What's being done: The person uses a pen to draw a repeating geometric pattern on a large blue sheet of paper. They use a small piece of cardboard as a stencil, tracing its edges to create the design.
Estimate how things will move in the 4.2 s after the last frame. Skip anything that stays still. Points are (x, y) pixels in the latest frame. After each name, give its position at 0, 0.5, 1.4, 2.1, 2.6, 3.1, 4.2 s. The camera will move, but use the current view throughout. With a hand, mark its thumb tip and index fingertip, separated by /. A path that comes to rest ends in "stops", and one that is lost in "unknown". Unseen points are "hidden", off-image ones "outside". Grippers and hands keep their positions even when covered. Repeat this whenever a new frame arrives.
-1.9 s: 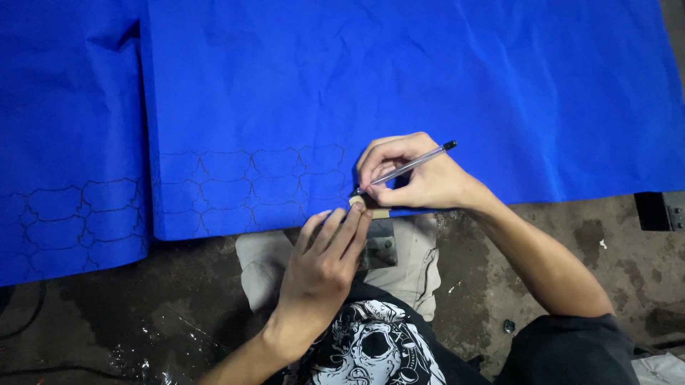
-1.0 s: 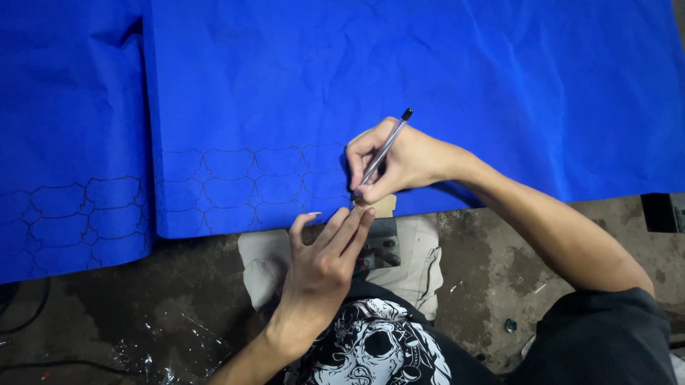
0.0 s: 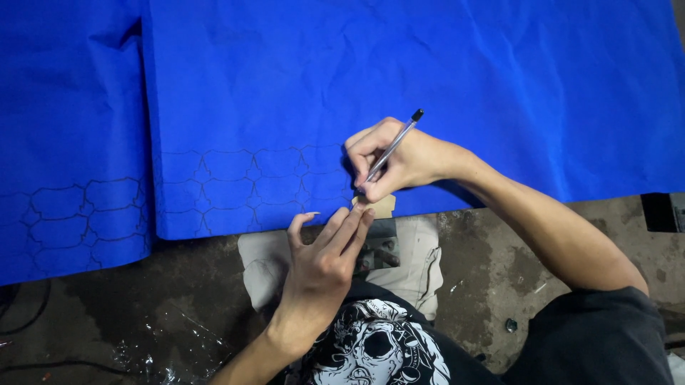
clear ballpoint pen: (390, 150) (392, 151) (399, 153) (408, 144) (412, 164) (414, 165) (417, 161)
left hand: (342, 242)/(368, 212) (345, 242)/(370, 210) (349, 238)/(370, 213) (348, 237)/(371, 212) (352, 234)/(372, 214) stops
right hand: (359, 193)/(373, 184) (363, 193)/(376, 183) (366, 193)/(384, 183) (371, 178)/(384, 174) (374, 184)/(382, 187) (369, 188)/(384, 189) (375, 191)/(388, 190)

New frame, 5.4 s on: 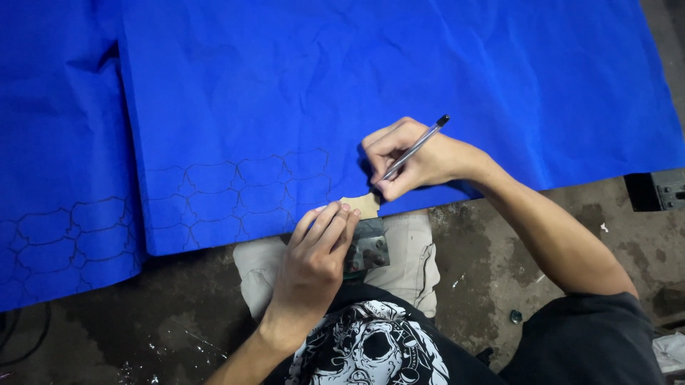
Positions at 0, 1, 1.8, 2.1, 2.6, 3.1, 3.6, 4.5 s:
clear ballpoint pen: (411, 152) (428, 162) (437, 152) (465, 156) (454, 165) (415, 175) (414, 178) (406, 178)
small cardboard stencil: (360, 206) (362, 206) (362, 206) (352, 224) (332, 185) (358, 186) (356, 185) (351, 183)
left hand: (342, 234)/(357, 213) (339, 230)/(358, 211) (337, 232)/(358, 212) (336, 253)/(347, 231) (311, 196)/(319, 188) (343, 195)/(352, 188) (340, 193)/(347, 182) (341, 193)/(347, 168)
right hand: (370, 192)/(393, 182) (383, 188)/(403, 187) (389, 187)/(408, 183) (422, 147)/(409, 155) (418, 150)/(395, 164) (369, 198)/(365, 177) (371, 196)/(368, 186) (364, 192)/(360, 180)

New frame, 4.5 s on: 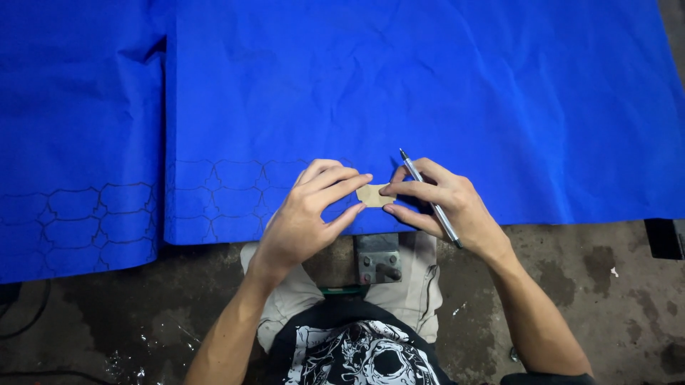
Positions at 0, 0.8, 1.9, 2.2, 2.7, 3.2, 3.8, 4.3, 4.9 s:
left hand: (363, 205)/(372, 181) (364, 198)/(372, 185) (366, 205)/(365, 184) (366, 205)/(364, 184) (366, 206)/(364, 185) (358, 186)/(361, 181) (360, 191)/(359, 185) (351, 182)/(359, 183) (346, 180)/(359, 187)

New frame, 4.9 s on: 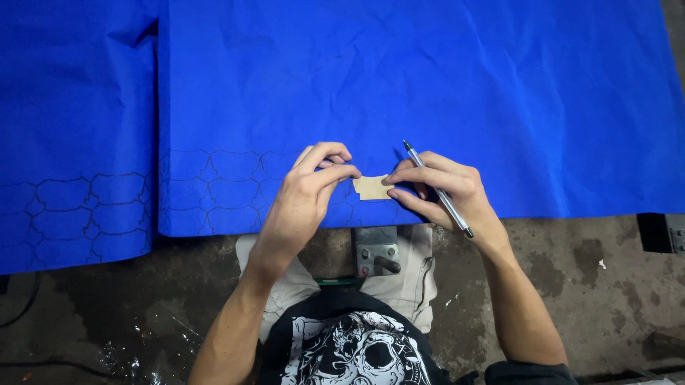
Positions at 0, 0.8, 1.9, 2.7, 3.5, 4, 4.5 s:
clear ballpoint pen: (438, 188) (439, 189) (441, 189) (439, 188) (477, 184) (458, 186) (455, 190)
small cardboard stencil: (372, 187) (374, 189) (376, 187) (374, 188) (382, 188) (386, 188) (388, 187)
left hand: (346, 173)/(359, 180) (371, 188)/(354, 189) (374, 189)/(356, 184) (373, 191)/(361, 179) (375, 196)/(386, 195) (373, 194)/(391, 193) (389, 196)/(384, 198)
right hand: (389, 190)/(388, 182) (388, 192)/(389, 182) (392, 190)/(390, 182) (391, 190)/(391, 182) (474, 156)/(409, 141) (408, 197)/(411, 186) (402, 199)/(410, 192)

